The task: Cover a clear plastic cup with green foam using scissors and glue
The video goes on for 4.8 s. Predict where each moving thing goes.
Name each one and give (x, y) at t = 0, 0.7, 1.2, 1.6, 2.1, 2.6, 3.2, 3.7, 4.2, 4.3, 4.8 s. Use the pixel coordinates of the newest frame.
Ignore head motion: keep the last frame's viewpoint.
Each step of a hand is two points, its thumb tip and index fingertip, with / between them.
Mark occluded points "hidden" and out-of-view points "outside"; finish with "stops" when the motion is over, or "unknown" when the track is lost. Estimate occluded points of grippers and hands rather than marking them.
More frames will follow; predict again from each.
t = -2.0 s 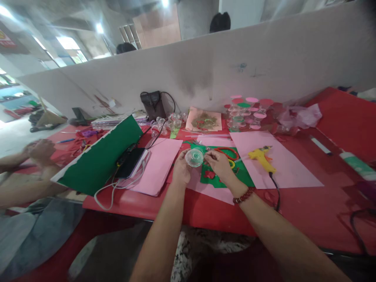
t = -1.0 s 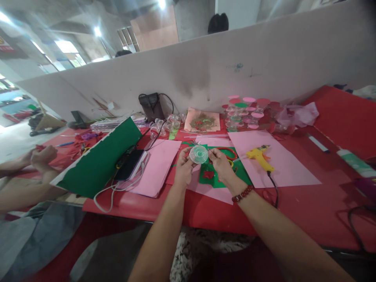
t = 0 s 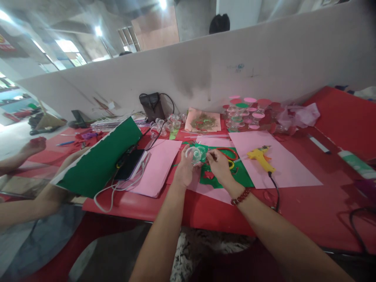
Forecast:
left hand: (193, 152)/(190, 147) (192, 153)/(189, 147) (186, 148)/(190, 146) (196, 154)/(192, 152) (197, 155)/(193, 149) (199, 155)/(194, 151) (199, 157)/(194, 150) stops

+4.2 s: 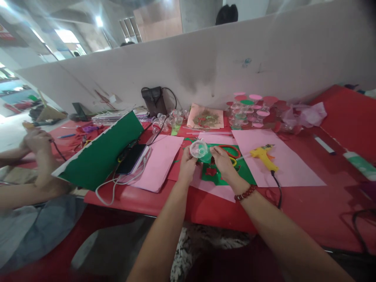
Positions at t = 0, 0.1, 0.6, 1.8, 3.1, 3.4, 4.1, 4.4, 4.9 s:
clear plastic cup with green foam base: (200, 150) (202, 152) (204, 154) (204, 150) (207, 153) (208, 153) (211, 157) (210, 154) (206, 156)

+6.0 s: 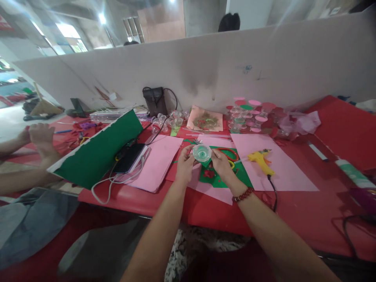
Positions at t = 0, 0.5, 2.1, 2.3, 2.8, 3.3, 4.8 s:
clear plastic cup with green foam base: (202, 154) (207, 152) (202, 150) (198, 152) (191, 150) (190, 150) (178, 142)
scissors with yellow and red handles: (220, 151) (220, 151) (220, 151) (220, 151) (213, 152) (212, 153) (199, 161)
left hand: (200, 155)/(195, 148) (206, 164)/(201, 145) (207, 162)/(199, 147) (205, 157)/(199, 147) (200, 153)/(192, 144) (198, 152)/(188, 144) (186, 148)/(175, 146)
right hand: (209, 152)/(208, 158) (213, 149)/(213, 157) (209, 151)/(210, 154) (204, 153)/(207, 156) (217, 155)/(216, 152) (224, 161)/(220, 151) (202, 158)/(202, 164)

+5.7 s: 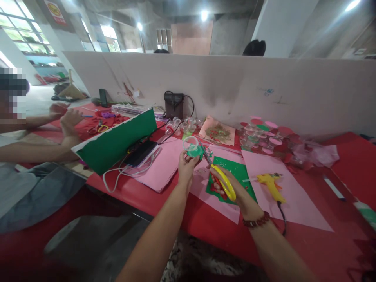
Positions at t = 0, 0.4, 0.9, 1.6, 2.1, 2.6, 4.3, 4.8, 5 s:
scissors with yellow and red handles: (215, 171) (215, 171) (215, 171) (220, 164) (223, 168) (224, 170) (221, 170) stops
left hand: (200, 156)/(191, 151) (200, 157)/(189, 151) (200, 157)/(190, 151) (199, 159)/(191, 149) (201, 159)/(197, 156) (201, 159)/(196, 158) (197, 158)/(192, 155) (194, 156)/(186, 152) (192, 156)/(186, 153)
right hand: (210, 171)/(210, 169) (210, 172)/(209, 169) (211, 173)/(209, 169) (215, 168)/(215, 164) (216, 170)/(215, 167) (217, 171)/(216, 169) (219, 173)/(216, 170) unknown

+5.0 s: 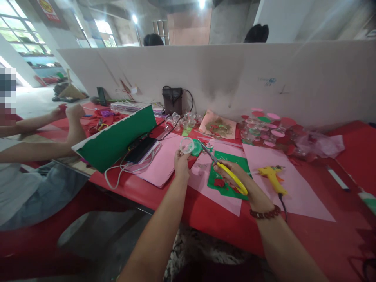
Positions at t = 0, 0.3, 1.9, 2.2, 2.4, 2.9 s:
clear plastic cup with green foam base: (190, 146) (190, 146) (190, 144) (198, 148) (198, 148) (194, 150)
left hand: (192, 151)/(185, 148) (191, 150)/(184, 149) (195, 152)/(188, 149) (201, 154)/(195, 148) (202, 155)/(196, 147) (198, 152)/(193, 147)

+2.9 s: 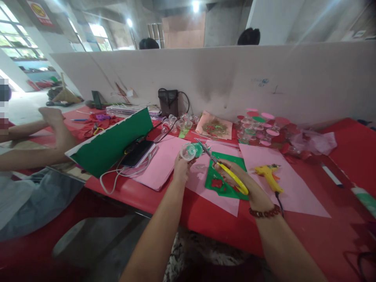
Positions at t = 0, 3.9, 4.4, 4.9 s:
clear plastic cup with green foam base: (191, 151) (188, 148) (186, 147) (185, 145)

